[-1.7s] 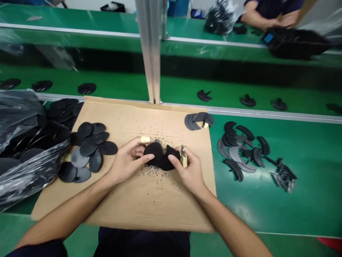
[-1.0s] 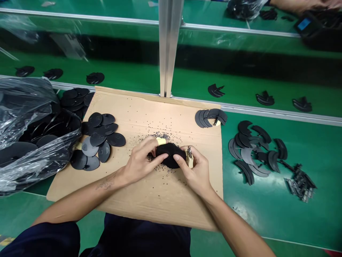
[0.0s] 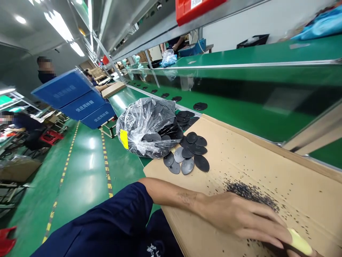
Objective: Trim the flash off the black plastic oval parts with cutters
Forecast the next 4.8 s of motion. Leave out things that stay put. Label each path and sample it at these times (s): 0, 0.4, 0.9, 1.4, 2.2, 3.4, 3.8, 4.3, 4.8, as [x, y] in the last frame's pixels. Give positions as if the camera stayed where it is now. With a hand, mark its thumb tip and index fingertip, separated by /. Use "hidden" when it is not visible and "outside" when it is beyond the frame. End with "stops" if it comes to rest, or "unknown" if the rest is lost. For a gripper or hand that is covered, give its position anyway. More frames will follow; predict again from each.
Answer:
black plastic oval part: [278, 246] [264, 237] [271, 248] [273, 252] [267, 243] [262, 235] [265, 236] outside outside
black curved plastic piece: outside outside outside outside outside [274, 250] [280, 255] outside outside
left hand: [279, 242]/[283, 242] outside/[296, 251] outside outside outside/[288, 255] [268, 247]/[272, 242] [258, 229]/[279, 242] [268, 248]/outside outside

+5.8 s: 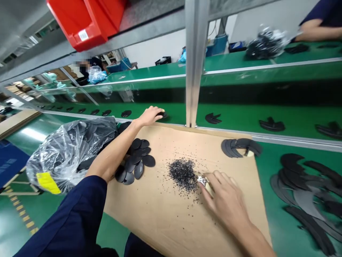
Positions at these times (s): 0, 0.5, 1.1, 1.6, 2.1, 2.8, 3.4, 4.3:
yellow-handled cutters: [205, 183] [200, 190] [201, 196] [219, 178] [218, 180] [213, 186] [210, 191] [208, 201]
black plastic oval part: [162, 115] [154, 121] stops
black curved plastic piece: [164, 116] [154, 121] stops
black curved plastic piece: [213, 119] [213, 119] [220, 127] [200, 185] [200, 184] [198, 186] [195, 186] [192, 188]
black plastic oval part: hidden hidden hidden hidden [141, 142] [188, 180] [186, 181] [183, 184]
left hand: [162, 116]/[164, 114] [183, 124]/[180, 125] [228, 123]/[227, 118] [198, 182]/[201, 181] [143, 137]/[146, 137] [188, 178]/[190, 173] [189, 180]/[193, 171] [190, 188]/[200, 177]
right hand: [202, 179]/[204, 180] [202, 190]/[199, 183] [207, 194]/[199, 186] [204, 177]/[206, 169] [201, 176]/[200, 173] [197, 182]/[195, 177] [195, 183]/[195, 183] [198, 190]/[193, 187]

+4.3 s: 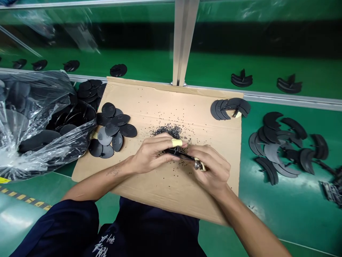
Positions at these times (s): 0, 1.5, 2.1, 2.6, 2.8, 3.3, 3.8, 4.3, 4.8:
yellow-handled cutters: [199, 165] [189, 154] [189, 149] [195, 155] [191, 167] [192, 153] [191, 154] [191, 157] [194, 147]
black curved plastic piece: [183, 155] [180, 153] [179, 153] [180, 148] [178, 150] [187, 155] [187, 157] [188, 159] [164, 118]
black plastic oval part: [173, 151] [173, 151] [172, 152] [174, 146] [174, 148] [181, 153] [181, 155] [182, 156] [158, 115]
left hand: [181, 155]/[193, 143] [178, 157]/[183, 150] [179, 158]/[183, 150] [172, 147]/[177, 143] [167, 143]/[180, 142] [171, 148]/[185, 147] [173, 153]/[186, 149] [174, 155]/[184, 150] [162, 119]/[168, 119]
right hand: [188, 155]/[184, 153] [189, 150]/[184, 144] [196, 147]/[187, 144] [191, 150]/[185, 148] [187, 157]/[182, 156] [194, 146]/[187, 144] [197, 147]/[187, 145] [194, 151]/[185, 149] [195, 146]/[190, 142]

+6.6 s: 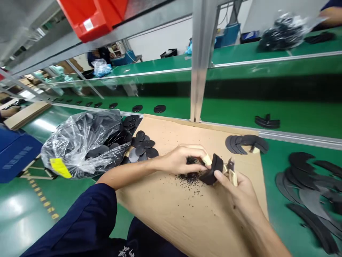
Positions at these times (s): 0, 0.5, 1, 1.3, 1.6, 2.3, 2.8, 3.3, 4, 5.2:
yellow-handled cutters: [232, 173] [222, 178] [218, 184] [216, 180] [216, 178] [214, 180] [211, 182] [212, 184] [211, 187] [201, 183]
black curved plastic piece: [213, 170] [201, 175] [195, 179] [201, 178] [202, 176] [200, 176] [200, 184] [197, 179] [196, 181] [189, 181]
black plastic oval part: hidden [136, 137] [181, 168] [192, 172] [190, 170] [189, 171] [189, 178] [185, 172] [184, 173] [183, 176]
left hand: [209, 163]/[208, 163] [142, 137]/[137, 135] [182, 163]/[185, 152] [191, 166]/[194, 158] [189, 166]/[195, 156] [190, 167]/[193, 167] [193, 177]/[193, 178] [193, 176]/[198, 167] [192, 180]/[198, 170] [192, 187]/[194, 175]
right hand: [215, 164]/[216, 161] [203, 172]/[211, 180] [202, 177]/[207, 182] [199, 175]/[203, 179] [199, 172]/[205, 180] [197, 172]/[200, 174] [195, 175]/[198, 174] [196, 177]/[197, 175] [195, 179]/[195, 176] [201, 180]/[195, 174]

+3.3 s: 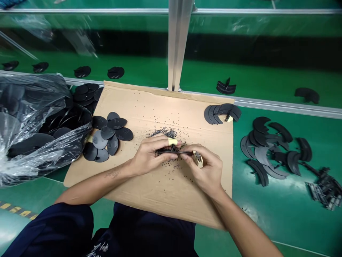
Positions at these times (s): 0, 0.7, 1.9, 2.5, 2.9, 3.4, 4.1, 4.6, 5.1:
yellow-handled cutters: [198, 158] [197, 161] [186, 156] [183, 154] [190, 157] [195, 152] [190, 156] [191, 153] [200, 154]
black curved plastic piece: [182, 152] [180, 154] [174, 155] [174, 157] [175, 151] [177, 153] [183, 160] [183, 160] [175, 152]
black plastic oval part: [169, 150] [168, 152] [167, 154] [168, 156] [164, 148] [170, 151] [177, 158] [177, 158] [168, 151]
left hand: [178, 153]/[183, 143] [178, 159]/[184, 147] [177, 164]/[179, 152] [178, 162]/[180, 153] [172, 150]/[172, 143] [165, 148]/[176, 145] [167, 152]/[181, 149] [169, 155]/[180, 152] [169, 149]/[177, 144]
right hand: [181, 153]/[182, 151] [180, 155]/[180, 153] [186, 154]/[179, 148] [189, 150]/[183, 147] [184, 152]/[180, 150] [192, 147]/[186, 145] [188, 149]/[184, 149] [192, 148]/[188, 150] [194, 151]/[185, 145]

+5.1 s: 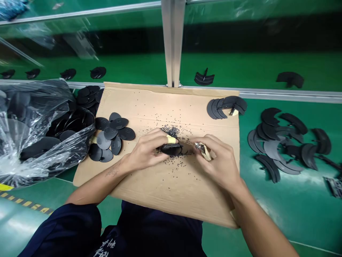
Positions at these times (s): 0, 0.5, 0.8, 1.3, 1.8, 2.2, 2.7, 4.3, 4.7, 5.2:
yellow-handled cutters: [203, 151] [196, 155] [196, 159] [192, 167] [192, 163] [194, 152] [187, 154] hidden [208, 141] [202, 145]
black curved plastic piece: [176, 150] [175, 149] [175, 149] [178, 155] [177, 150] [152, 96] hidden [108, 74] stops
black plastic oval part: [170, 148] [165, 147] [166, 147] [171, 152] [172, 148] [146, 92] hidden [107, 73] stops
black curved plastic piece: [204, 78] [204, 78] [204, 78] [204, 78] [204, 78] [204, 78] [204, 78] hidden [187, 144] [187, 146]
black plastic oval part: hidden hidden hidden hidden hidden hidden hidden hidden [125, 117] [174, 143]
left hand: [170, 147]/[178, 142] [175, 150]/[178, 144] [172, 147]/[175, 140] [172, 150]/[174, 143] [173, 160]/[178, 143] [146, 90]/[150, 91] [156, 71]/[157, 75] [135, 122]/[139, 119] [131, 120]/[130, 116] [179, 137]/[175, 132]
right hand: [197, 147]/[187, 142] [187, 151]/[181, 148] [189, 152]/[182, 149] [190, 154]/[184, 154] [197, 150]/[187, 151] [192, 147]/[188, 144] [191, 155]/[188, 152] unknown

